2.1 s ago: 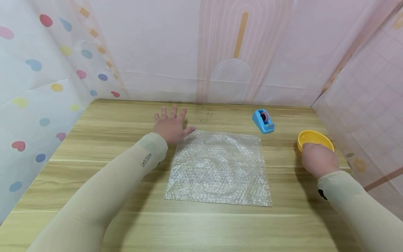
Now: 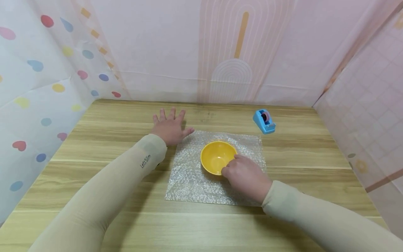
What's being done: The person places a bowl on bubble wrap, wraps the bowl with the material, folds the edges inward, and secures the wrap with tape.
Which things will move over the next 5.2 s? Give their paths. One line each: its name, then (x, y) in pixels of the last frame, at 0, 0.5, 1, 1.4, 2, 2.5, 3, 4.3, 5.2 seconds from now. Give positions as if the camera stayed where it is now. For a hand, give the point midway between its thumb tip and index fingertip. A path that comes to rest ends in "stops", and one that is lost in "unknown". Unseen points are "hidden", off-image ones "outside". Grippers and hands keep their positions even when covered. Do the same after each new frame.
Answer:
yellow bowl: (219, 158) (219, 152) (218, 147) stops
clear bubble wrap sheet: (219, 166) (218, 161) (217, 156) (218, 156) (217, 155) (217, 155) (218, 157) (220, 159) (221, 159)
right hand: (217, 175) (216, 171) (216, 164) (216, 162) (215, 163) (216, 163) (216, 162) (215, 160) (240, 131)

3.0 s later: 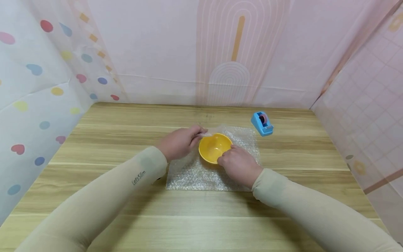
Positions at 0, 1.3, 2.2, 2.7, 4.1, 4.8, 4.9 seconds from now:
left hand: (196, 137) (204, 158) unknown
right hand: (214, 164) (213, 162) (238, 133) (237, 142) (237, 129) (232, 133) (231, 133)

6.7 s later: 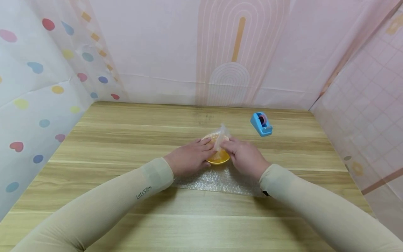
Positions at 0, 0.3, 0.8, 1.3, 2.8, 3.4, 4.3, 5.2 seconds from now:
right hand: (212, 147) (213, 149) (213, 151) (216, 152) (234, 148) (244, 173) (242, 164) (239, 155)

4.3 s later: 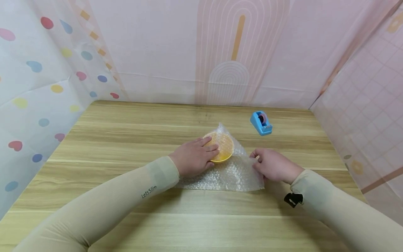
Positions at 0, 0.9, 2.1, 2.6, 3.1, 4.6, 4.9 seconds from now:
clear bubble wrap sheet: (220, 161) (220, 160) (217, 157) (216, 157) (216, 157) (212, 158) (212, 158)
right hand: (242, 163) (238, 154) (230, 142) (226, 142) (226, 143) (217, 152) (216, 153)

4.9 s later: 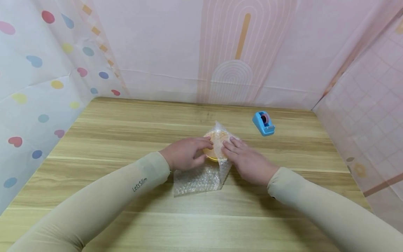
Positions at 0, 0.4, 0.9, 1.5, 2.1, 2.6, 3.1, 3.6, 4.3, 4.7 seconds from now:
left hand: (200, 151) (200, 149) (201, 147) (191, 137) (184, 146) (180, 153) (185, 149) (188, 149) (190, 152) (192, 151)

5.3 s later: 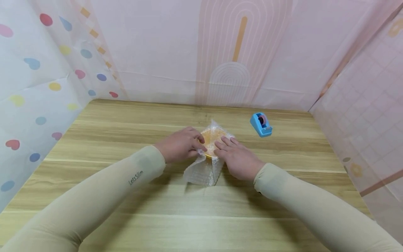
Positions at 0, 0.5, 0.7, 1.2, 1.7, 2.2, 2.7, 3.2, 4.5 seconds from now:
left hand: (195, 153) (197, 149) (196, 156) (187, 164) (196, 150) (196, 142) (194, 141) (199, 143) (199, 154)

